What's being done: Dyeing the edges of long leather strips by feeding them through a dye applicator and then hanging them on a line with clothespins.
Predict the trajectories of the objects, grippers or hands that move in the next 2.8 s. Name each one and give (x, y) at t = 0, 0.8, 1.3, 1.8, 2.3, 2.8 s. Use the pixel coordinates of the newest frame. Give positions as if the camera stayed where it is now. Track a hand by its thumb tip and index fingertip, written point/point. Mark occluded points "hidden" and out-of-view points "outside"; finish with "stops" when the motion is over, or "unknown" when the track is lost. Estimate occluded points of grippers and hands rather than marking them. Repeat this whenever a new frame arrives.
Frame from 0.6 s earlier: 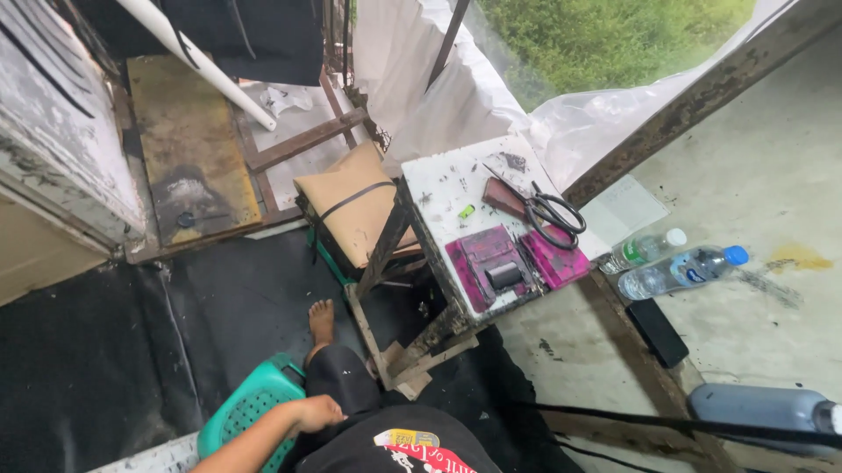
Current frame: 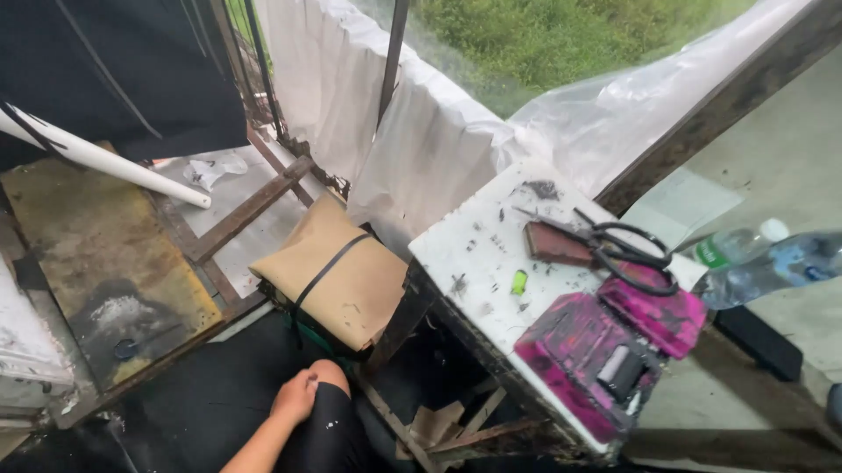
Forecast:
long black leather strip: (320, 273) (328, 270) (318, 299) (316, 346) (372, 386) (385, 395)
left hand: (314, 380)/(317, 376) (309, 301)/(302, 296) (305, 322)/(309, 325) (321, 360)/(328, 363) (336, 335)/(346, 339) (311, 318)/(322, 317)
right hand: (502, 468)/(497, 459) outside (380, 461)/(379, 448) (356, 446)/(357, 469) outside outside

